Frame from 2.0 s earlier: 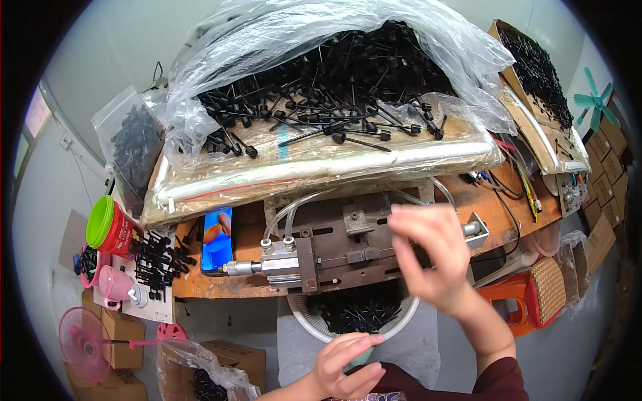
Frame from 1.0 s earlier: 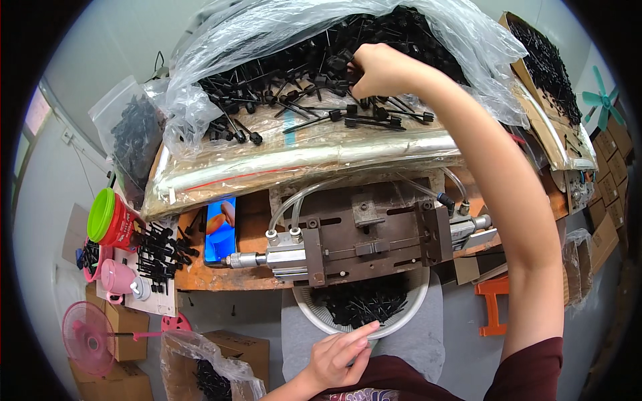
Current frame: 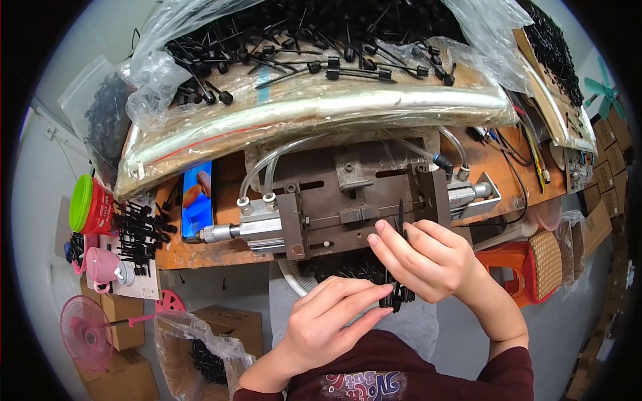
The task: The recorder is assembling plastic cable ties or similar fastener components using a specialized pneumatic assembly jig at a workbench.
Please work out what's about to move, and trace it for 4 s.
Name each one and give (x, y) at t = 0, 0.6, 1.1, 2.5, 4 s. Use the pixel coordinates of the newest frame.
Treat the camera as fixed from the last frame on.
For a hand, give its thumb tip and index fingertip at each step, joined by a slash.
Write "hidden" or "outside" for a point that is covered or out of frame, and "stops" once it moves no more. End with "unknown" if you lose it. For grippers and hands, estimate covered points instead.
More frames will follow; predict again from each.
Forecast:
bunch of black plastic stems: (397, 281) (429, 284) (431, 284) (431, 286) (444, 289)
black capped plastic stem: hidden hidden hidden (369, 261) (370, 295)
left hand: (380, 311)/(385, 286) (361, 265)/(362, 246) (361, 264)/(362, 244) (372, 292)/(373, 268) (358, 266)/(361, 248)
right hand: (394, 258)/(382, 234) (415, 256)/(428, 249) (424, 260)/(422, 246) (405, 269)/(427, 261) (421, 265)/(429, 257)

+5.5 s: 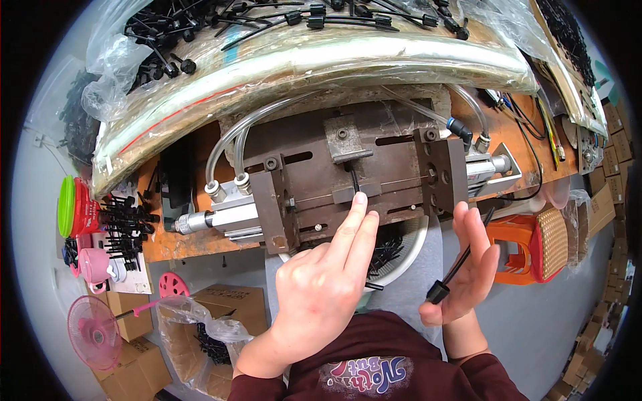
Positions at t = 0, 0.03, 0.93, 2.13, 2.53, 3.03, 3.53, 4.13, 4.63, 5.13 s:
black capped plastic stem: (373, 286) (372, 286) (312, 308) (152, 223) (156, 217) hidden hidden hidden hidden hidden
black capped plastic stem: (456, 266) (454, 267) (357, 184) hidden hidden hidden hidden hidden hidden hidden
left hand: (358, 253)/(361, 233) (358, 253)/(362, 232) (369, 330)/(345, 283) (151, 229)/(146, 229) (155, 222)/(148, 218) (142, 272)/(127, 265) (425, 356)/(423, 343) (431, 372)/(429, 362) (428, 388)/(428, 378) (433, 380)/(430, 369)
right hand: (400, 311)/(486, 247) (399, 308)/(483, 249) (377, 253)/(375, 239) (389, 293)/(385, 279) (414, 298)/(412, 284) (444, 300)/(445, 293) (416, 370)/(418, 357) (425, 336)/(418, 331) (428, 309)/(426, 306) (412, 352)/(415, 348)

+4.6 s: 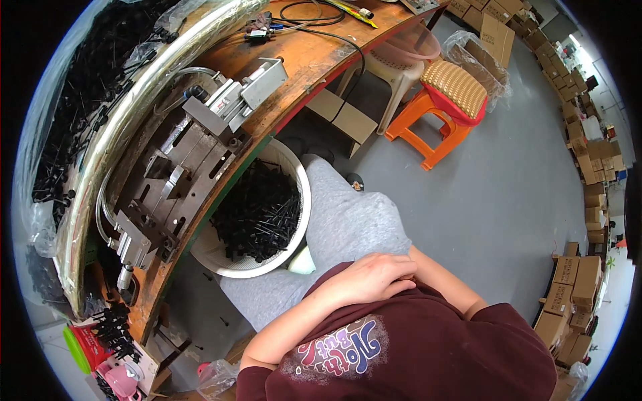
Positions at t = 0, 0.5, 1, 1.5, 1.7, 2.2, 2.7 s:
bunch of keys: hidden hidden (433, 222) (378, 191) (358, 196) hidden hidden
thin dark hairpin: hidden hidden (420, 241) (361, 208) (345, 203) hidden hidden
left hand: (413, 286)/(404, 278) (408, 276)/(396, 268) (375, 229)/(380, 217) (357, 225)/(353, 208) (336, 216)/(335, 203) (307, 223)/(303, 209) (292, 244)/(285, 230)
right hand: (378, 224)/(376, 223) (398, 268)/(399, 263) (431, 236)/(427, 224) (374, 192)/(363, 182) (355, 195)/(342, 189) (324, 217)/(319, 179) (283, 234)/(277, 223)

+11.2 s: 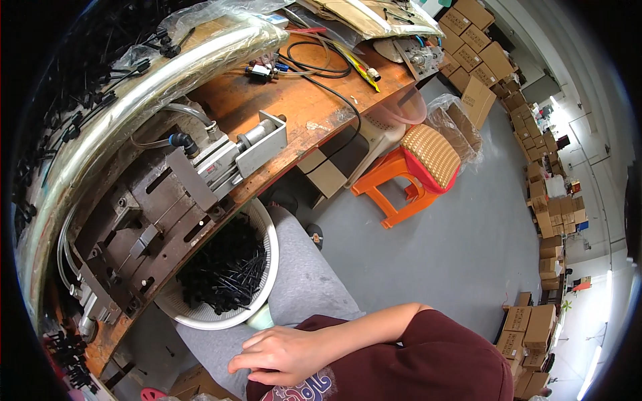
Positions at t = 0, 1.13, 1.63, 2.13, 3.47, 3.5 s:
right hand: (254, 377)/(234, 370) (255, 376)/(234, 369) (256, 376)/(234, 370) (258, 377)/(237, 370) (226, 318)/(220, 318) (226, 317)/(220, 318)

